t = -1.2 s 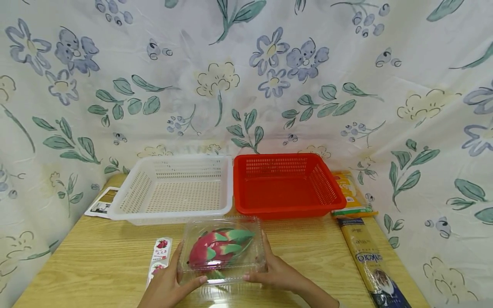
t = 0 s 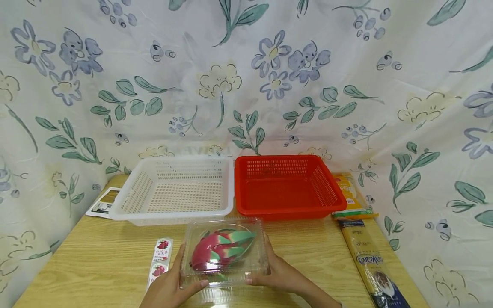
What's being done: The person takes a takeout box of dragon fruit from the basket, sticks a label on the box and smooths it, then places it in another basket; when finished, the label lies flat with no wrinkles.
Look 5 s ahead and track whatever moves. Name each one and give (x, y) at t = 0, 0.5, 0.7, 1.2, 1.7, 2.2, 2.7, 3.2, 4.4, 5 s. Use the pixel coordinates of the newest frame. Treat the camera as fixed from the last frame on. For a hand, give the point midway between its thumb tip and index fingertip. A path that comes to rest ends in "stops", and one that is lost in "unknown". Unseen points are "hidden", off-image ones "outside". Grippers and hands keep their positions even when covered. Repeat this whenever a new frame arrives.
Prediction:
dragon fruit label sticker: (163, 249) (163, 249) (163, 249) (163, 249) (163, 249) (163, 249) (161, 250) (165, 248) (175, 248) (154, 244)
left hand: (189, 261) (191, 261) (189, 262) (181, 268) (157, 270) (149, 270) (150, 275) (152, 275) (156, 280) (146, 268)

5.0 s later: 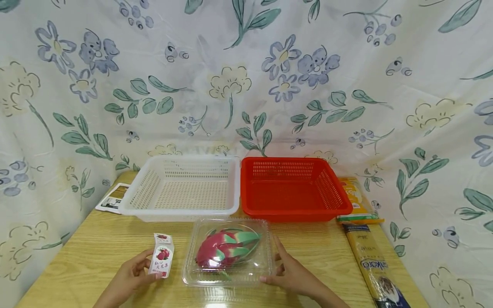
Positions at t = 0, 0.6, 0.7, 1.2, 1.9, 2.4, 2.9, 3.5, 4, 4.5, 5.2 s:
dragon fruit label sticker: (163, 239) (186, 228) (190, 226) (211, 230) (243, 240) (246, 243) (244, 253) (240, 249) (250, 226) (243, 221) (234, 229)
white backing strip with a sticker: (162, 254) (182, 244) (186, 244) (207, 247) (236, 261) (240, 266) (238, 273) (236, 275) (215, 272) (170, 249) (174, 249)
left hand: (153, 263) (175, 254) (178, 254) (197, 258) (228, 270) (232, 276) (233, 278) (229, 280) (205, 283) (163, 258) (166, 254)
right hand: (263, 254) (268, 241) (268, 240) (266, 234) (240, 247) (234, 253) (234, 256) (232, 254) (248, 235) (240, 227) (228, 237)

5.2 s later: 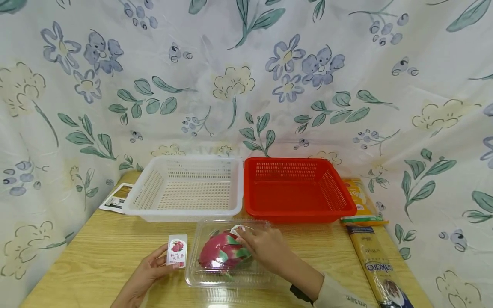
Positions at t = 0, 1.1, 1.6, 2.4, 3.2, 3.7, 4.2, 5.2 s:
dragon fruit label sticker: (237, 230) (237, 237) stops
left hand: (169, 254) (167, 263) (168, 266) (161, 273) (161, 271) (179, 266) (189, 260) (196, 255)
right hand: (231, 238) (232, 246) (232, 236) (229, 237) (232, 242) (237, 242) (254, 235) (261, 248)

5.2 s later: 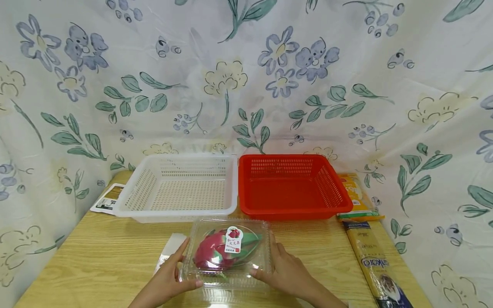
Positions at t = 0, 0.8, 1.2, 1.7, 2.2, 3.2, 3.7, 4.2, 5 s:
right hand: (256, 247) (255, 254) (254, 254) (254, 255) stops

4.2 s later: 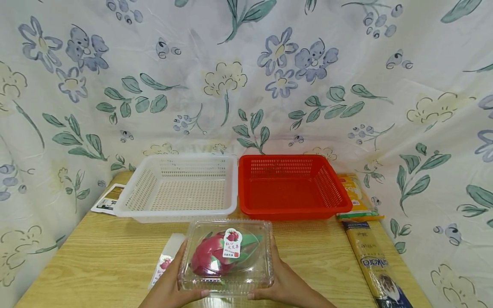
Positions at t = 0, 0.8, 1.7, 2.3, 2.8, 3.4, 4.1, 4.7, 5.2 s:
clear plastic box of dragon fruit: (226, 257) (227, 256) (229, 252) (229, 249) (229, 246) (231, 241) (233, 234) (236, 226) (237, 223)
dragon fruit label sticker: (232, 243) (232, 242) (234, 238) (235, 235) (235, 231) (236, 227) (239, 220) (242, 212) (242, 209)
left hand: (195, 261) (195, 261) (196, 257) (195, 253) (195, 250) (197, 246) (199, 240) (202, 231) (203, 227)
right hand: (256, 258) (257, 258) (258, 254) (258, 251) (258, 249) (260, 243) (262, 236) (264, 230) (264, 225)

